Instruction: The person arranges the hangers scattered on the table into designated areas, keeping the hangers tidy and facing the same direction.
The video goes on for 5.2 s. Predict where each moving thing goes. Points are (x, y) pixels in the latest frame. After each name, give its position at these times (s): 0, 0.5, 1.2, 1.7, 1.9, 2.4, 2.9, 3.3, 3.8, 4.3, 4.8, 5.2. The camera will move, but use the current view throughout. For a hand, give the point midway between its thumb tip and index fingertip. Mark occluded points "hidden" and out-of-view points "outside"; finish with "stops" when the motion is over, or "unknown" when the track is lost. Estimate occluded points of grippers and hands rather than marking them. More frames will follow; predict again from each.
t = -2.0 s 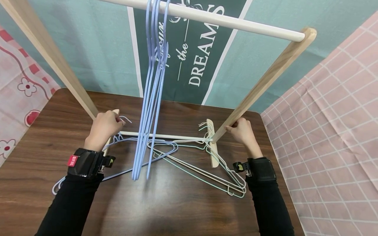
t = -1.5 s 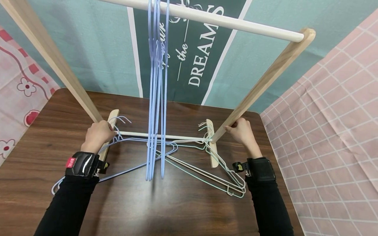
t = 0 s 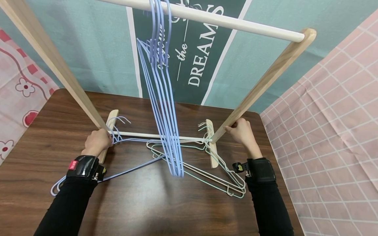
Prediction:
blue wire hanger: (115, 156) (113, 155) (112, 153) (113, 146) (112, 144) (110, 141) (114, 141) (114, 140) (118, 140) (125, 139) (125, 133) (121, 127)
left hand: (110, 145) (107, 143) (108, 142) (108, 137) (106, 135) (107, 129) (111, 127) (114, 128) (119, 127) (126, 126) (123, 119) (120, 115)

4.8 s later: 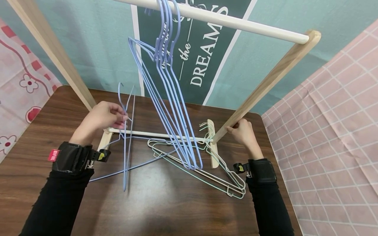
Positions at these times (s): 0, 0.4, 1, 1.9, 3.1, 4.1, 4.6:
blue wire hanger: (128, 131) (125, 124) (119, 114) (122, 97) (139, 81) (145, 72) (146, 75)
left hand: (126, 117) (123, 113) (119, 107) (124, 90) (145, 71) (151, 50) (148, 53)

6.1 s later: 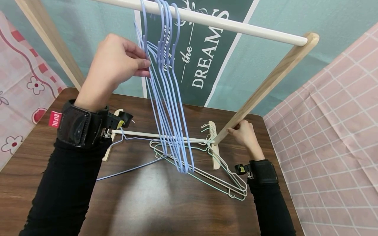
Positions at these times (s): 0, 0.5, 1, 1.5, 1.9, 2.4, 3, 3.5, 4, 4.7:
blue wire hanger: (151, 92) (153, 95) (155, 102) (151, 101) stops
left hand: (151, 58) (151, 61) (147, 64) (139, 72) (132, 80) (123, 101) (123, 121) (120, 135) (120, 139) (119, 141)

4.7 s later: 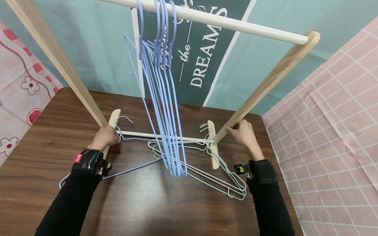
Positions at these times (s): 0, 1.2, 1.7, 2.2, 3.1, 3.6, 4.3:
blue wire hanger: (120, 158) (119, 157) (118, 156) (119, 152) (122, 144) (127, 140) (127, 134)

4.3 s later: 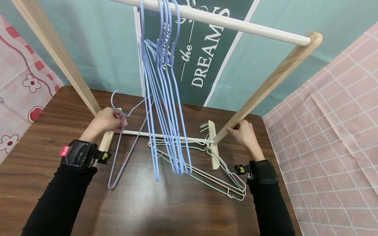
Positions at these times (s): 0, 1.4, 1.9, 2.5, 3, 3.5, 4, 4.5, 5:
blue wire hanger: (128, 133) (124, 130) (123, 124) (121, 112) (122, 101) (124, 93) (126, 85) (129, 76) (130, 69)
left hand: (127, 123) (125, 121) (124, 118) (125, 109) (128, 99) (130, 89) (134, 78) (137, 67) (137, 57)

